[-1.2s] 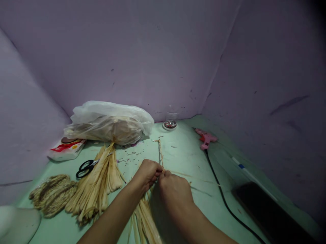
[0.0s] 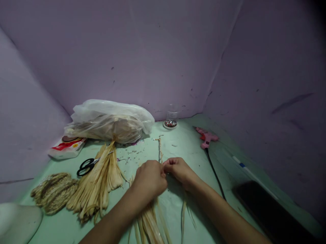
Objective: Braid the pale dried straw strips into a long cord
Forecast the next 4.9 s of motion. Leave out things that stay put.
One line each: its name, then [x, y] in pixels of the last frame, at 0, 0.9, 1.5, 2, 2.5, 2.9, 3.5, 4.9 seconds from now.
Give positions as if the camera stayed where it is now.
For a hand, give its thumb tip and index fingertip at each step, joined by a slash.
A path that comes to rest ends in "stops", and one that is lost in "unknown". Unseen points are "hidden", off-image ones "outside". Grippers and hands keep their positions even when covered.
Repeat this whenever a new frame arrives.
left hand: [163, 177]/[163, 180] [164, 171]/[164, 173] [162, 173]/[163, 174] [160, 171]/[162, 172] [162, 170]/[163, 172] [162, 169]/[164, 171] [160, 171]/[163, 173] [159, 168]/[159, 170]
right hand: [164, 170]/[162, 170] [163, 170]/[162, 170] [167, 174]/[167, 177] [168, 187]/[169, 190] [162, 170]/[163, 172] [164, 168]/[160, 163] [162, 171]/[158, 171] [163, 173]/[163, 173]

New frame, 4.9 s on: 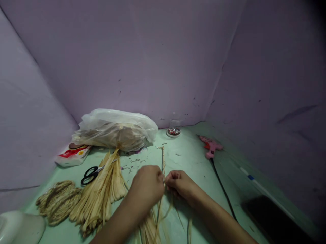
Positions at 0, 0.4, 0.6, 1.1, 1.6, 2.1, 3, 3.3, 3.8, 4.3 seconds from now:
left hand: [164, 179]/[164, 181] [169, 183]/[170, 184] [166, 183]/[167, 184] [164, 185]/[164, 186] [166, 185]/[165, 186] [166, 186]/[165, 186] [161, 185]/[160, 188] [173, 200]/[173, 200] [161, 173]/[161, 168] [168, 189]/[172, 188]
right hand: [168, 184]/[167, 184] [167, 182]/[167, 183] [168, 181]/[168, 184] [172, 186]/[171, 189] [174, 194]/[173, 196] [170, 178]/[170, 174] [168, 184]/[165, 184] [168, 183]/[165, 182] [167, 182]/[167, 184] [166, 181]/[167, 185]

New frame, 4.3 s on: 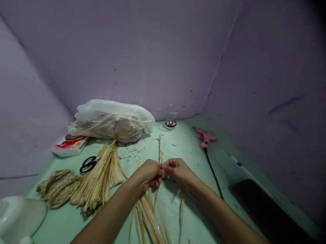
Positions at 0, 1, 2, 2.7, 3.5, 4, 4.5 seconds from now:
left hand: [163, 175]/[167, 174] [164, 169]/[164, 174] [162, 172]/[161, 176] [164, 174]/[164, 177] [158, 175]/[160, 179] stops
right hand: [162, 168]/[163, 171] [163, 169]/[163, 172] [171, 181]/[165, 177] unknown

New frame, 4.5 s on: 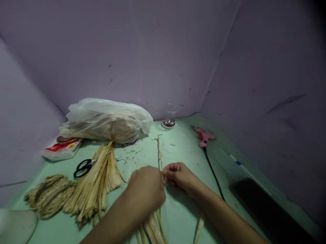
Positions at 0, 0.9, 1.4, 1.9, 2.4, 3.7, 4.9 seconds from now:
single pale straw strip: hidden hidden hidden hidden hidden [151, 199] [185, 208]
left hand: [161, 180]/[159, 184] [161, 176]/[161, 178] [160, 177]/[162, 179] [163, 177]/[164, 177] [164, 176]/[164, 178] [158, 171]/[158, 173] [159, 172]/[158, 174]
right hand: [162, 173]/[164, 176] [163, 175]/[164, 177] [171, 179]/[169, 181] [172, 206]/[171, 209] [164, 174]/[164, 177] [153, 195]/[153, 197] [162, 195]/[167, 193]

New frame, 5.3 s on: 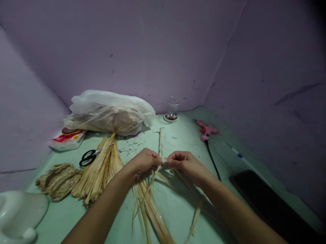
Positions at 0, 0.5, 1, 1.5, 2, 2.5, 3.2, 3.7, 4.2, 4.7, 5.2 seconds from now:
single pale straw strip: [184, 180] [184, 183] [184, 183] [189, 178] [191, 179] [188, 181] hidden hidden hidden hidden hidden
left hand: [163, 163]/[161, 166] [164, 164]/[162, 167] [165, 163]/[162, 166] [164, 163]/[163, 166] [164, 164]/[165, 165] [164, 162]/[164, 163] [163, 164]/[164, 165] [166, 164]/[166, 165] stops
right hand: [166, 163]/[169, 164] [162, 163]/[164, 161] [164, 163]/[165, 164] [168, 164]/[169, 165] [172, 164]/[172, 166] [181, 167]/[182, 167] [175, 164]/[176, 165] [189, 189]/[183, 189] [173, 165]/[173, 166] [167, 160]/[172, 162] [166, 161]/[171, 162]

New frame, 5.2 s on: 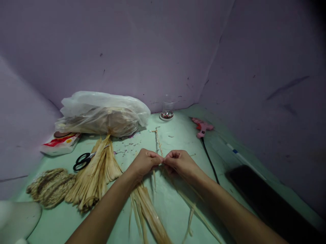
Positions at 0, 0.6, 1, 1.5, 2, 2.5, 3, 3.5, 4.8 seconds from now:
left hand: [163, 161]/[164, 165] [163, 162]/[164, 166] [160, 164]/[159, 166] [162, 163]/[161, 166] [162, 164]/[162, 167] [161, 164]/[162, 167] [159, 165]/[159, 169] [166, 175]/[166, 178] [159, 165]/[160, 168]
right hand: [162, 160]/[167, 162] [168, 159]/[168, 161] [164, 173]/[163, 174] [166, 157]/[165, 158] [160, 165]/[160, 169] [170, 155]/[166, 149] [162, 164]/[162, 166] [160, 162]/[160, 163] [166, 164]/[164, 166]

